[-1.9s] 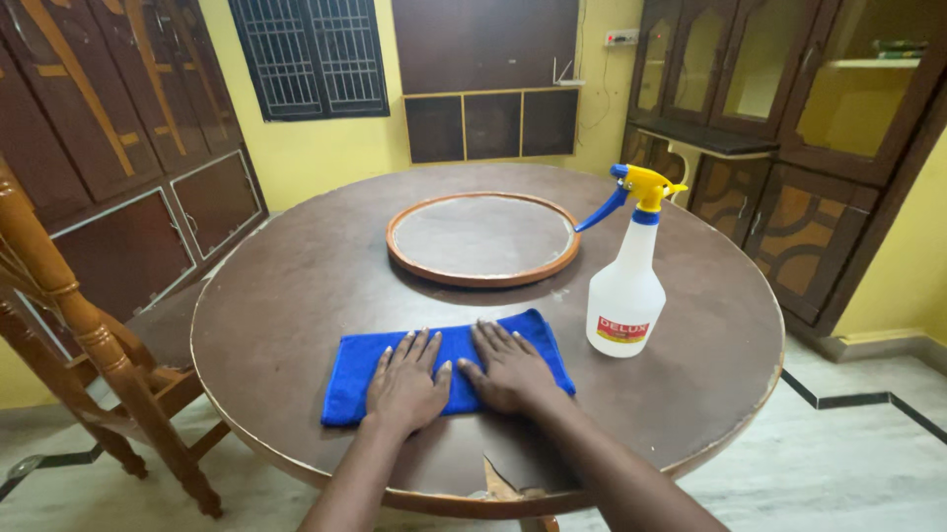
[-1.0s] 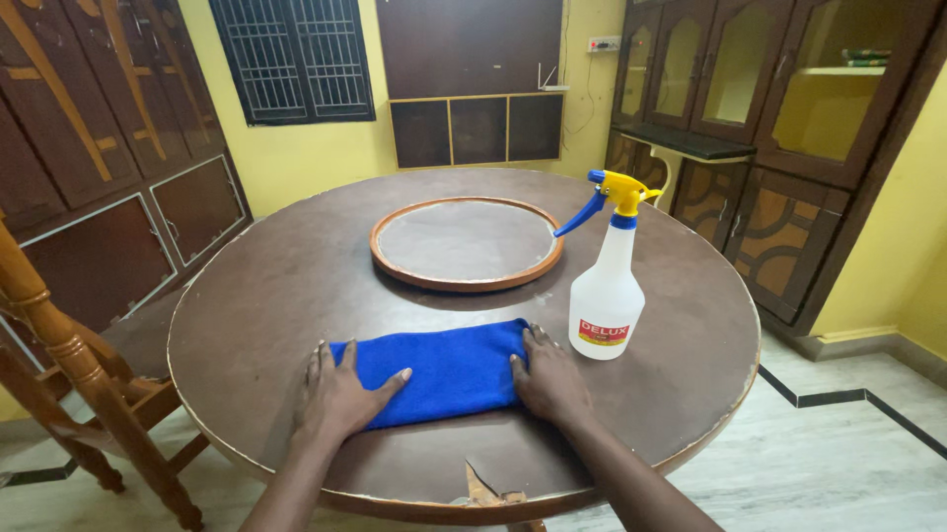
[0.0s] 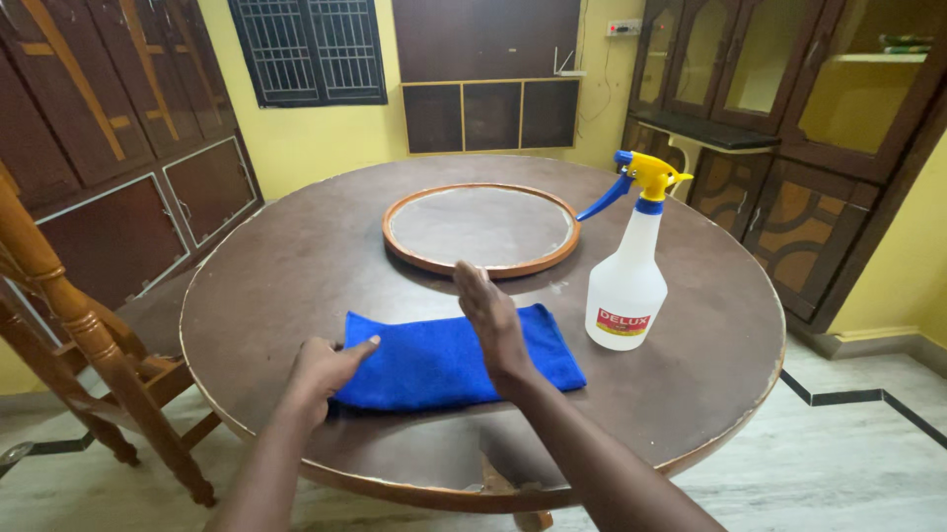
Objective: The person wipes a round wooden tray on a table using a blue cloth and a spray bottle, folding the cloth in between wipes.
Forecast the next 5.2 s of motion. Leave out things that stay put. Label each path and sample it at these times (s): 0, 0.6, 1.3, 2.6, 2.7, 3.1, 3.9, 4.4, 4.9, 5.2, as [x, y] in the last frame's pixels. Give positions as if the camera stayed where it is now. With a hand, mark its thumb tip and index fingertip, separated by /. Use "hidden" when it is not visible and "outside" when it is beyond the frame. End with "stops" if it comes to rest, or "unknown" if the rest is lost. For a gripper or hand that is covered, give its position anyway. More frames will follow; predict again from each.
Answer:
blue cloth: [451, 361] [474, 356] [523, 336] [537, 349] [533, 349] [530, 347] [527, 349] [530, 348] [493, 352] [459, 351]
white spray bottle with yellow and blue trigger: [630, 275] [630, 275] [630, 275] [630, 275] [630, 275] [630, 275] [630, 275] [630, 275] [623, 297] [622, 315]
left hand: [376, 342]/[368, 355] [407, 292]/[411, 291] [537, 372]/[501, 312] [483, 374]/[508, 325] [475, 369]/[486, 322] [476, 365]/[492, 341] [503, 375]/[491, 333] [516, 345]/[455, 344] [473, 340]/[452, 342] [420, 322]/[425, 312]
right hand: [484, 279]/[463, 267] [494, 294]/[462, 298] [552, 310]/[518, 297] [563, 348]/[567, 332] [565, 349]/[574, 329] [576, 333]/[587, 304] [540, 346]/[561, 312] [617, 317]/[662, 287] [607, 241]/[613, 231] [595, 260]/[590, 215]

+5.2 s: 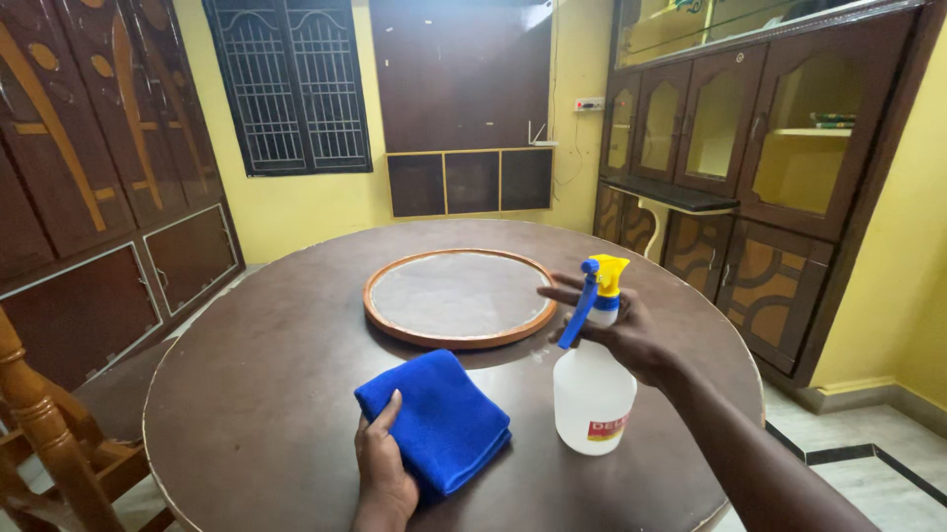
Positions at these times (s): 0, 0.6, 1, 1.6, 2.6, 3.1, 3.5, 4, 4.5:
blue cloth: [435, 421] [441, 424] [441, 427] [418, 414] [424, 415] [330, 391] [437, 412] stops
white spray bottle with yellow and blue trigger: [596, 375] [598, 389] [630, 421] [666, 419] [646, 343] [642, 339] [632, 340] [624, 337] [604, 332]
left hand: [394, 392]/[399, 380] [392, 391]/[415, 389] [386, 394]/[415, 391] [357, 391]/[371, 370] [360, 393]/[389, 377] [287, 347]/[286, 332] [503, 440]/[470, 371] [488, 416]/[442, 369] [500, 425]/[448, 367]
right hand: [566, 322]/[558, 278] [580, 324]/[584, 306] [600, 321]/[571, 292] [530, 413]/[548, 409] [624, 288]/[636, 280] [613, 360]/[659, 328] [607, 381]/[650, 334] [603, 386]/[638, 351] [582, 376]/[611, 335]

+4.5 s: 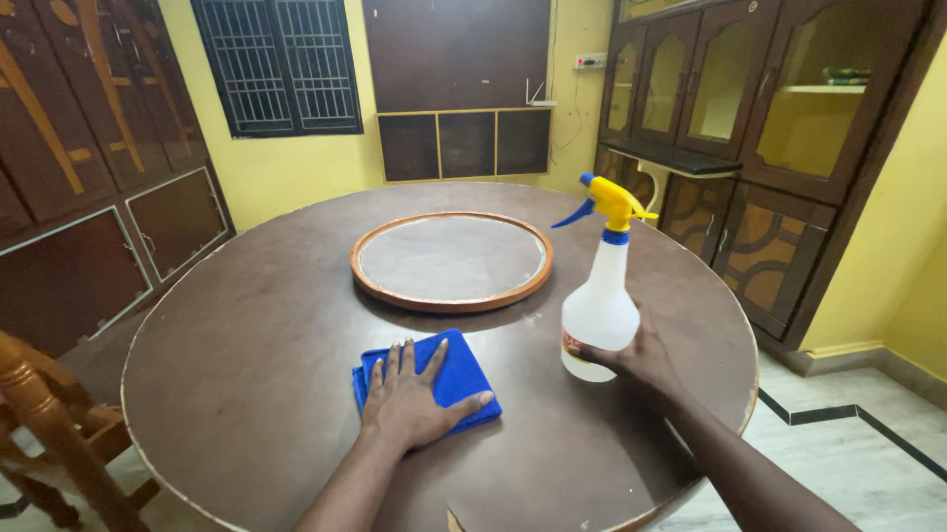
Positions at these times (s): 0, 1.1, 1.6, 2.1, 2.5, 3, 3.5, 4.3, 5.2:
blue cloth: [426, 384] [451, 371] [475, 460] [361, 408] [368, 365] [401, 360] [487, 382] [387, 459] [437, 373]
left hand: [489, 401]/[437, 340] [523, 402]/[464, 335] [558, 514]/[487, 406] [432, 420]/[363, 361] [435, 364]/[369, 326] [470, 367]/[409, 324] [559, 406]/[496, 342] [453, 491]/[400, 402] [505, 388]/[442, 334]
right hand: [577, 350]/[609, 307] [571, 345]/[601, 305] [577, 348]/[601, 311] [575, 349]/[598, 311] [571, 351]/[593, 312] stops

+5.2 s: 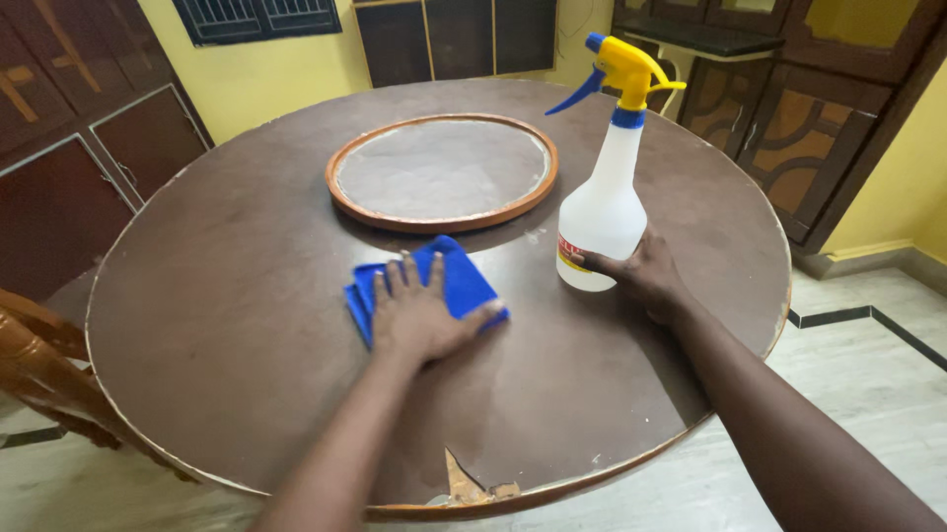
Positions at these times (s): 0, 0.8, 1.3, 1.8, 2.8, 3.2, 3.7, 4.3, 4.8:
blue cloth: [425, 294] [406, 417] [214, 340] [281, 364] [364, 285] [229, 308] [244, 342] [274, 371] [318, 367]
white spray bottle with yellow and blue trigger: [605, 202] [610, 199] [614, 194] [637, 192] [621, 206] [621, 206] [613, 202] stops
left hand: [500, 308]/[429, 251] [460, 471]/[434, 349] [274, 350]/[232, 292] [354, 385]/[296, 311] [432, 279]/[359, 242] [301, 289]/[227, 265] [324, 334]/[241, 297] [360, 364]/[270, 319] [406, 368]/[315, 315]
right hand: [579, 258]/[598, 218] [587, 257]/[601, 219] [596, 253]/[602, 210] [624, 250]/[627, 202] [601, 264]/[611, 220] [602, 265]/[609, 224] [592, 259]/[600, 221] [591, 262]/[603, 228] [588, 264]/[600, 231]

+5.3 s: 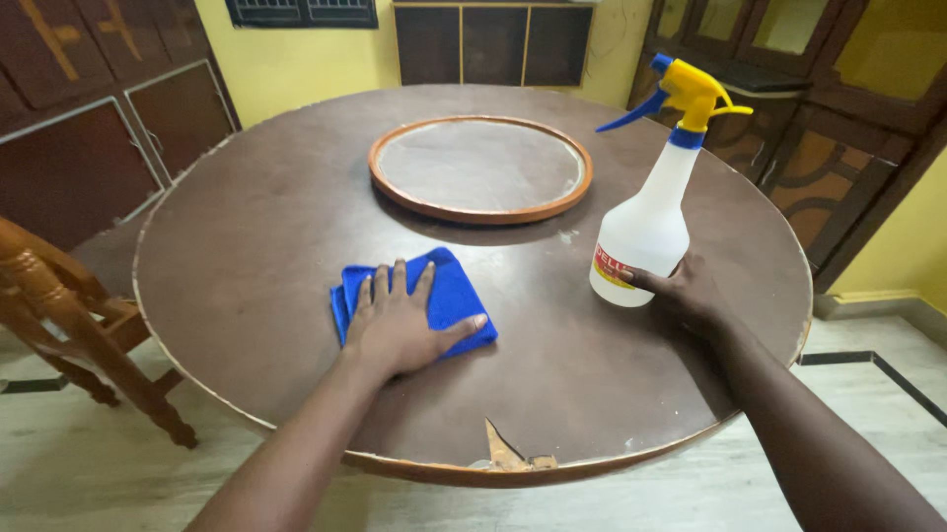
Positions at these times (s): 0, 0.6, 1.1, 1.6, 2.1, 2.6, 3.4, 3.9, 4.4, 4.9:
blue cloth: [414, 306] [437, 264] [440, 261] [437, 268] [376, 278] [346, 284] [343, 284] [380, 110] [482, 186] [485, 184]
white spray bottle with yellow and blue trigger: [650, 220] [649, 225] [649, 220] [644, 220] [646, 217] [648, 225] [635, 235] [637, 235] [641, 248] [579, 109]
left hand: [481, 325]/[423, 263] [499, 280]/[451, 230] [500, 277]/[449, 227] [496, 286]/[444, 232] [437, 290]/[382, 241] [385, 272]/[368, 244] [382, 286]/[364, 252] [386, 99]/[360, 68] [508, 184]/[465, 159] [512, 190]/[465, 161]
right hand: [625, 275]/[636, 241] [628, 282]/[636, 238] [631, 277]/[638, 232] [624, 274]/[629, 238] [625, 272]/[632, 238] [626, 274]/[631, 247] [613, 282]/[629, 247] [613, 283]/[628, 250] [624, 290]/[637, 248] [550, 158]/[573, 123]

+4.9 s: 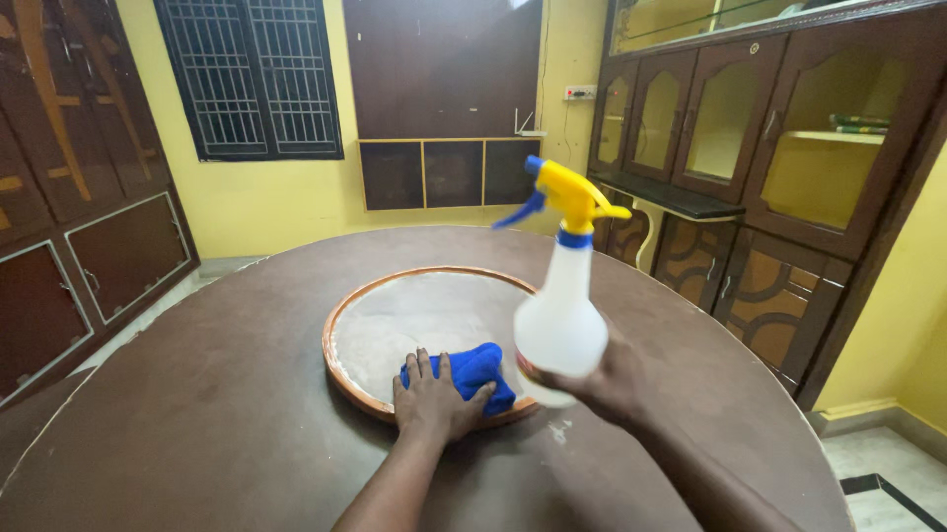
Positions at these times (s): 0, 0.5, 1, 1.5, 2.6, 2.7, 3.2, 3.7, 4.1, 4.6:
blue cloth: [462, 378] [458, 382] [459, 379] [459, 386] [454, 384] [452, 385] [414, 358] [417, 386] [415, 372] [428, 368]
white spray bottle with yellow and blue trigger: [562, 312] [533, 307] [531, 310] [528, 329] [521, 319] [519, 318] [499, 316] [497, 355] [488, 338] [501, 329]
left hand: [494, 388]/[437, 349] [490, 387]/[438, 350] [489, 385]/[440, 349] [491, 392]/[439, 356] [486, 390]/[434, 355] [484, 391]/[433, 356] [437, 351]/[403, 323] [439, 385]/[411, 342] [429, 377]/[413, 340] [426, 373]/[418, 345]
right hand: [538, 372]/[557, 322] [503, 348]/[529, 319] [501, 355]/[546, 315] [506, 377]/[545, 331] [501, 373]/[541, 330] [500, 370]/[541, 327] [486, 369]/[516, 318] [473, 375]/[497, 329] [470, 362]/[496, 322] [468, 355]/[492, 317]

